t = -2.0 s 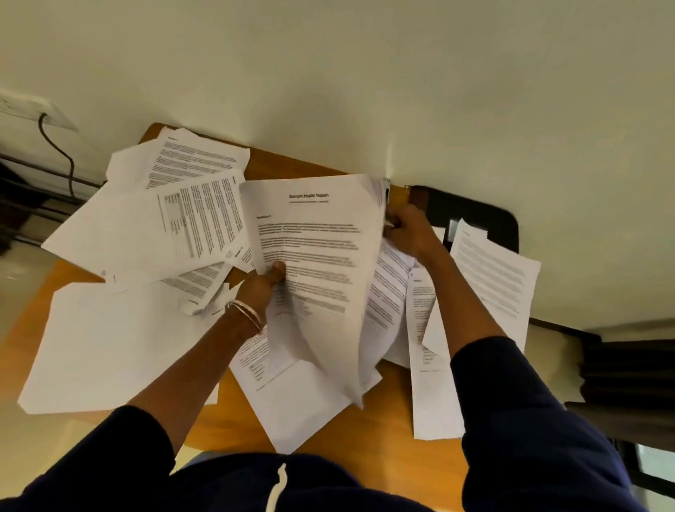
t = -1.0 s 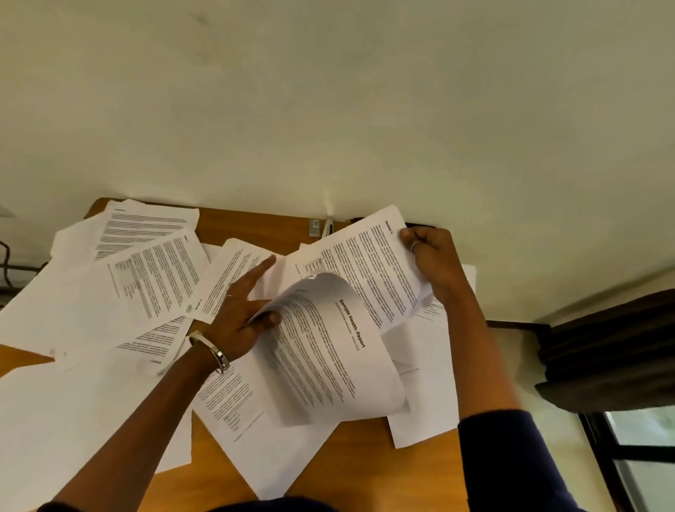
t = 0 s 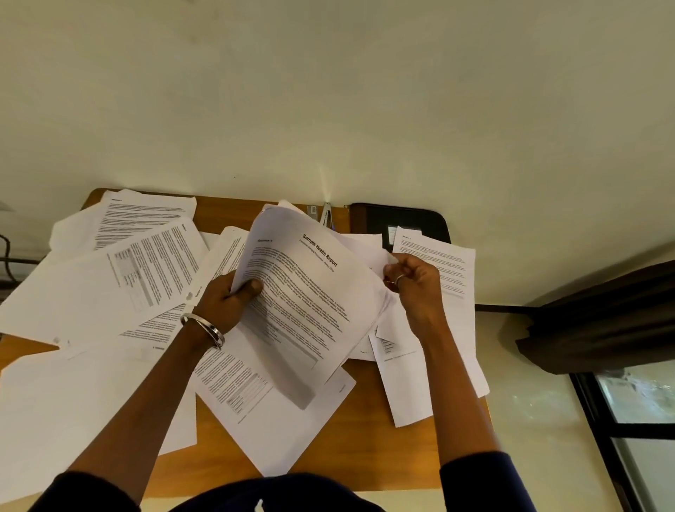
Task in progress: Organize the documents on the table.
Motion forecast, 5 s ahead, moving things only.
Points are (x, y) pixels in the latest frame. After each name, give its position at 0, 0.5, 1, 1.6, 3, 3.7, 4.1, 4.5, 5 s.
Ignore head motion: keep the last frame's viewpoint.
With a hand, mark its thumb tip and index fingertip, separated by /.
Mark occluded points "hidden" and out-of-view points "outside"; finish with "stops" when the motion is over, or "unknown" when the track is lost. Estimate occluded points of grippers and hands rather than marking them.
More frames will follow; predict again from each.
stack of printed report pages: (311, 298) (309, 297) (310, 299) (305, 302) (318, 321) (316, 335) (319, 321) (317, 249) (298, 279)
left hand: (258, 279)/(261, 277) (260, 281)/(258, 273) (259, 285)/(257, 279) (255, 287)/(254, 280) (297, 303)/(298, 285) (319, 259)/(313, 226) (299, 281)/(294, 277) (265, 241)/(259, 239) (256, 282)/(244, 269)
right hand: (386, 268)/(384, 257) (389, 263)/(399, 253) (382, 260)/(395, 249) (378, 267)/(388, 258) (359, 259)/(358, 252) (344, 264)/(341, 247) (360, 254)/(395, 219) (351, 275)/(358, 253) (334, 295)/(348, 284)

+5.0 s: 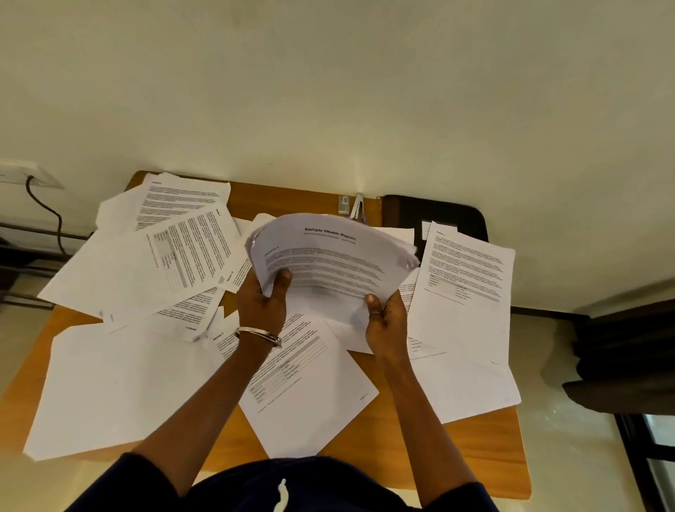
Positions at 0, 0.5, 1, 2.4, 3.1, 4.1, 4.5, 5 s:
stack of printed report pages: (329, 272) (338, 278) (336, 301) (320, 286) (348, 303) (321, 285) (337, 292) (290, 344)
printed paper sheet: (462, 293) (462, 293) (469, 279) (435, 317) hidden hidden hidden hidden
printed paper sheet: (456, 375) (456, 375) (456, 375) (456, 375) (456, 375) (456, 375) (456, 375) (436, 360)
left hand: (288, 273)/(277, 259) (304, 282)/(306, 277) (307, 302)/(300, 296) (308, 297)/(320, 307) (311, 289)/(300, 283) (273, 307)/(257, 290) (293, 298)/(294, 281) (250, 345)/(248, 332)
right hand: (365, 291)/(379, 280) (391, 296)/(387, 284) (422, 280)/(440, 273) (473, 336)/(482, 335) (405, 320)/(408, 313) (357, 325)/(371, 305) (383, 310)/(394, 295) (382, 346)/(398, 314)

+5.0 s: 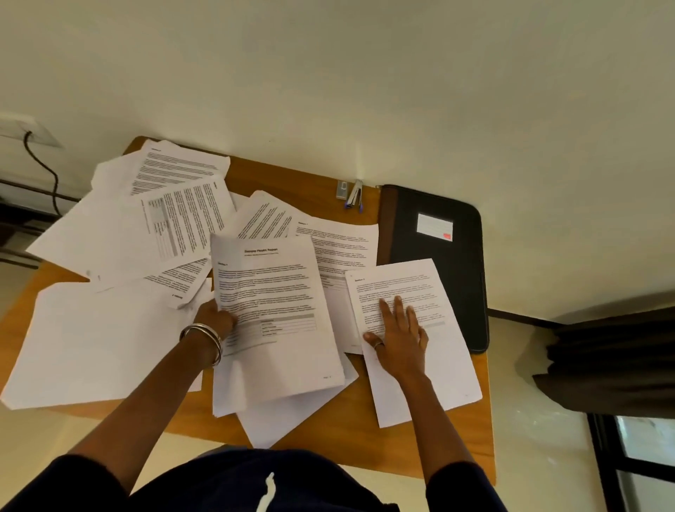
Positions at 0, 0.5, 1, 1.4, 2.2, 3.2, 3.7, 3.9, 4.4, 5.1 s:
stack of printed report pages: (274, 320) (274, 320) (222, 333) (217, 342) (244, 287) (233, 279) (260, 280) (273, 280) (312, 282) (339, 317)
printed paper sheet: (411, 340) (415, 338) (432, 328) (447, 342) stops
printed paper sheet: (340, 274) (340, 274) (340, 274) (328, 280) (324, 273) (323, 260) (351, 244) (358, 258) (379, 299) hidden
left hand: (234, 317)/(234, 304) (233, 318)/(218, 318) (198, 351)/(191, 355) (183, 343)/(174, 352) (202, 275)/(201, 284) (207, 276)/(205, 285) unknown
right hand: (366, 330)/(385, 302) (366, 325)/(384, 305) (386, 319)/(401, 295) (308, 315)/(325, 289) (348, 252)/(373, 248) (352, 240)/(362, 237) (405, 227)/(405, 226) unknown

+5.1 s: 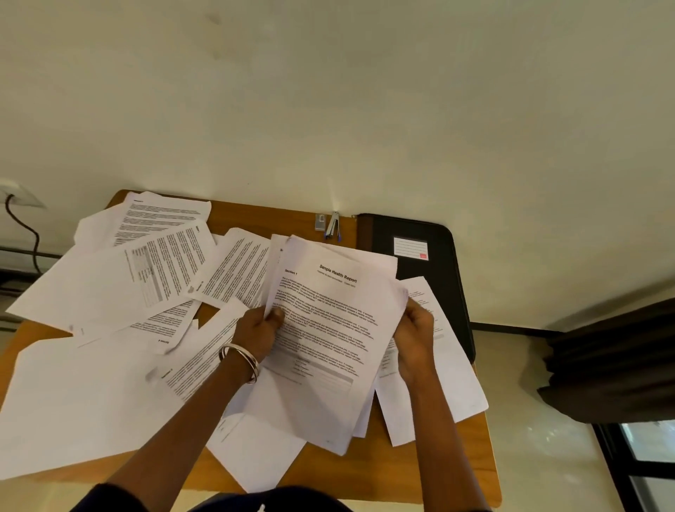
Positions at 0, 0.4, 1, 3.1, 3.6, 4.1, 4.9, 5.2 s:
stack of printed report pages: (325, 343) (319, 347) (307, 284) hidden hidden (314, 341) (293, 338) (285, 321)
printed paper sheet: (241, 417) (241, 417) (241, 417) hidden hidden (225, 372) hidden hidden
left hand: (279, 307)/(281, 307) (277, 312)/(279, 312) (262, 280)/(226, 251) unknown
right hand: (385, 297)/(383, 299) (399, 278)/(393, 284) (349, 301)/(363, 282) unknown

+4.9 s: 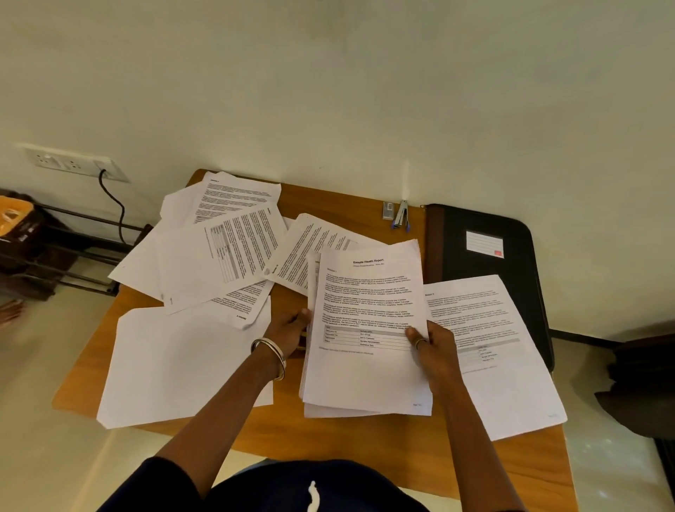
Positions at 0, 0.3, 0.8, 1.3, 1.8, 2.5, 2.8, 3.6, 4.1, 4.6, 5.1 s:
stack of printed report pages: (369, 327) (362, 310) (336, 323) (347, 326) (339, 302) (377, 321) (388, 319) (442, 259) (416, 255) (390, 270) (364, 297)
printed paper sheet: (490, 354) (490, 354) (494, 349) (480, 353) (465, 337) hidden hidden hidden hidden hidden hidden
printed paper sheet: (308, 251) (308, 251) (308, 251) (308, 251) (308, 251) (308, 251) (308, 251) (308, 251) (333, 236) (319, 247) hidden
left hand: (309, 306)/(319, 316) (321, 297)/(319, 291) (306, 321)/(294, 310) (319, 321)/(305, 298) (325, 303)/(331, 309) (340, 293)/(323, 276) (348, 292)/(327, 264) (292, 308)/(290, 305) (305, 275)/(299, 276) (293, 241)/(309, 230) (338, 253)/(326, 244)
right hand: (410, 328)/(412, 314) (407, 317)/(412, 303) (430, 338)/(450, 313) (428, 328)/(457, 312) (505, 357)/(506, 360) (437, 321)/(426, 317) (425, 321)/(431, 314) (434, 293)/(435, 285) (419, 287)/(420, 281) (406, 291)/(409, 277) (394, 313)/(398, 298)

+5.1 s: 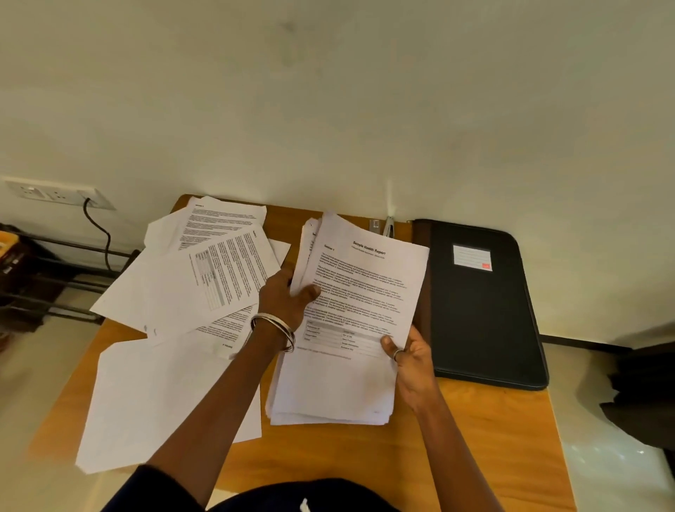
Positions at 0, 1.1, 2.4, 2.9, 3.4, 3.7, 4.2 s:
stack of printed report pages: (350, 322) (348, 303) (345, 299) (344, 297) (346, 296) (346, 293) (345, 328)
left hand: (320, 280)/(309, 270) (302, 289)/(267, 270) unknown
right hand: (382, 337)/(386, 320) (390, 309)/(413, 285) (399, 316)/(404, 302) (401, 314)/(399, 305) (407, 316)/(407, 302) (403, 318)/(402, 305) (403, 323)/(399, 318)

